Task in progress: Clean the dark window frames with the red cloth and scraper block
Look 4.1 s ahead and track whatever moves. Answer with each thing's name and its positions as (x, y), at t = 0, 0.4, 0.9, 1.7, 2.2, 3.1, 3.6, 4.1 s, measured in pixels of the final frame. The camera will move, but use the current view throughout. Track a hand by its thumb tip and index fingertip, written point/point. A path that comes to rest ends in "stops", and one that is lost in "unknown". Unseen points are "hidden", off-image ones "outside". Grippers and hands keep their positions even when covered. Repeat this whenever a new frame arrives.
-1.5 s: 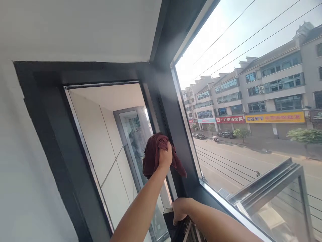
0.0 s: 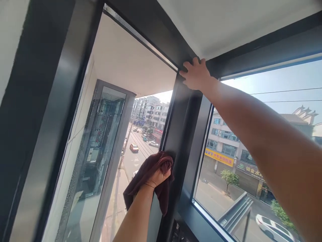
dark gray scraper block: hidden hidden hidden hidden hidden (185, 95) (172, 119) (170, 126)
right hand: (182, 78)/(190, 74) (178, 104)/(177, 98) (187, 84)/(184, 80) (184, 94)/(180, 89) (184, 93)/(181, 89) (188, 94)/(184, 90) (175, 124)/(171, 121) (174, 125)/(171, 122)

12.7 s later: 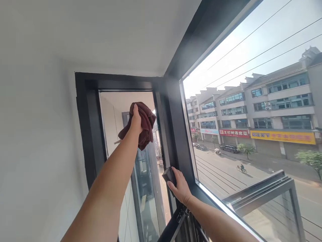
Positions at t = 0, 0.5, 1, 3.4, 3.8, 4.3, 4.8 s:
dark red cloth: hidden (158, 102) (160, 114) (157, 118) (165, 169) (154, 192) (161, 215)
dark gray scraper block: (169, 177) (168, 181) (167, 180) (166, 182) (168, 189) (170, 194) (161, 181)
right hand: (170, 181)/(171, 168) (167, 192)/(168, 172) (166, 191)/(168, 173) (165, 193)/(166, 176) (167, 199)/(168, 184) (172, 203)/(169, 189) (163, 181)/(161, 180)

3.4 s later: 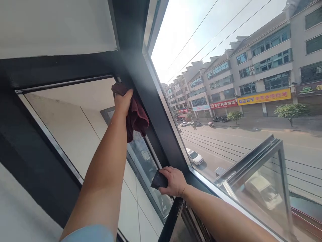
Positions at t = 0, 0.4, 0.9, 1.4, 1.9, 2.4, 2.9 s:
dark red cloth: (132, 113) (157, 166) (148, 195) (159, 217) (158, 206) (161, 197) (158, 192)
dark gray scraper block: (159, 180) (163, 186) (166, 190) (153, 182) (142, 171) (35, 68) (114, 60)
left hand: (132, 91)/(127, 91) (160, 155)/(156, 148) (146, 160)/(143, 162) (156, 190)/(161, 180) (139, 170)/(139, 165) (58, 73)/(4, 64) (120, 65)/(95, 53)
right hand: (160, 193)/(158, 174) (164, 197)/(163, 181) (169, 199)/(164, 185) (154, 183)/(153, 180) (152, 200)/(148, 176) (162, 201)/(155, 183) (162, 202)/(154, 188)

